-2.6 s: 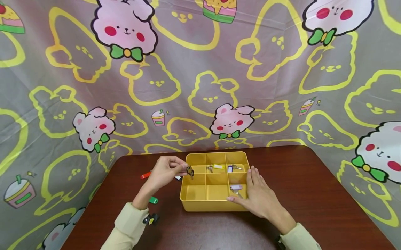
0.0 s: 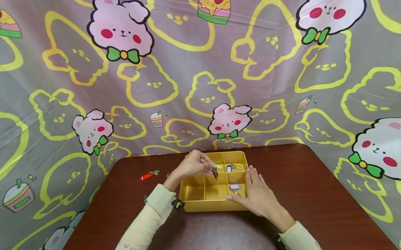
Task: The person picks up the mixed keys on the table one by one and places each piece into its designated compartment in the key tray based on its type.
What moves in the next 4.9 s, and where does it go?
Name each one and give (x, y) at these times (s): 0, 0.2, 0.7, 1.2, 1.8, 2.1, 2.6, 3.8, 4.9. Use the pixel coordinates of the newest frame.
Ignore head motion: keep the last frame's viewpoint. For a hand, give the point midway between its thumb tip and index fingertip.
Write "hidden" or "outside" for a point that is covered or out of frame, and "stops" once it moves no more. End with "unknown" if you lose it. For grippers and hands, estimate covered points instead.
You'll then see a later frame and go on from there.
key with black tag: (215, 173) (216, 173) (218, 174) (215, 192) stops
left hand: (213, 166) (213, 167) (216, 168) (215, 168) (210, 169) (207, 173) (202, 176) (183, 179) (165, 185)

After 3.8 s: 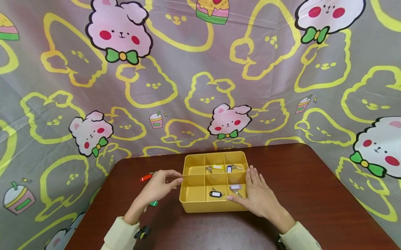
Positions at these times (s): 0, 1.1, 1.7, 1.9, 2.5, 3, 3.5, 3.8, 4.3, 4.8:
left hand: (183, 180) (165, 186) (157, 191) (154, 192) (149, 196) (148, 197) (146, 200) stops

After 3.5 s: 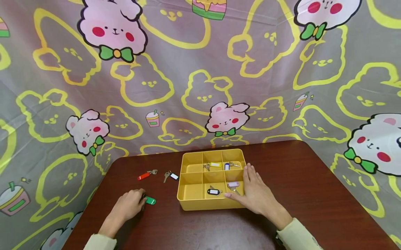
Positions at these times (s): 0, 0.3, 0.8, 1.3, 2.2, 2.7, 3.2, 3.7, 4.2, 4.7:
key with green tag: (150, 201) (150, 201) (150, 201) (150, 201) (150, 200) (150, 195) (152, 185) (158, 183) (162, 180) (167, 178)
left hand: (144, 199) (144, 200) (143, 200) (143, 199) (143, 196) (147, 190) (150, 183) (155, 180) (159, 177) (163, 172)

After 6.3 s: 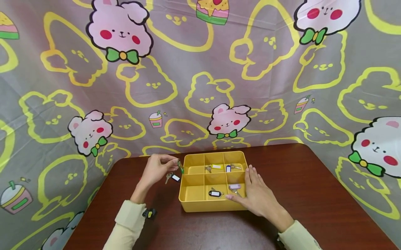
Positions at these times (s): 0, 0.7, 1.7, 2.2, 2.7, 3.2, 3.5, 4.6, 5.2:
key with green tag: (180, 167) (187, 163) (192, 160) (194, 158) (196, 158) (197, 157) (198, 156) (196, 171) (196, 171)
left hand: (177, 161) (184, 157) (190, 153) (192, 152) (193, 152) (194, 151) (196, 151) (195, 152) (191, 153)

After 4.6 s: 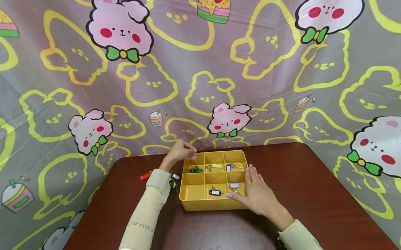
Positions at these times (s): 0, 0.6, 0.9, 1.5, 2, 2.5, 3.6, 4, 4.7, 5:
left hand: (196, 151) (191, 152) (189, 155) (185, 155) (182, 157) (179, 159) (173, 168) (172, 169) stops

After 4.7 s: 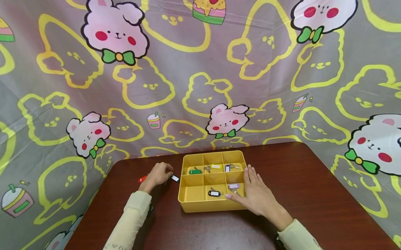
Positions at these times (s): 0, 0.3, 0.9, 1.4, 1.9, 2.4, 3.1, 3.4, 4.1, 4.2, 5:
left hand: (172, 172) (172, 174) (172, 175) (171, 176) (170, 177) (169, 177) (167, 176) (165, 178) (165, 176) stops

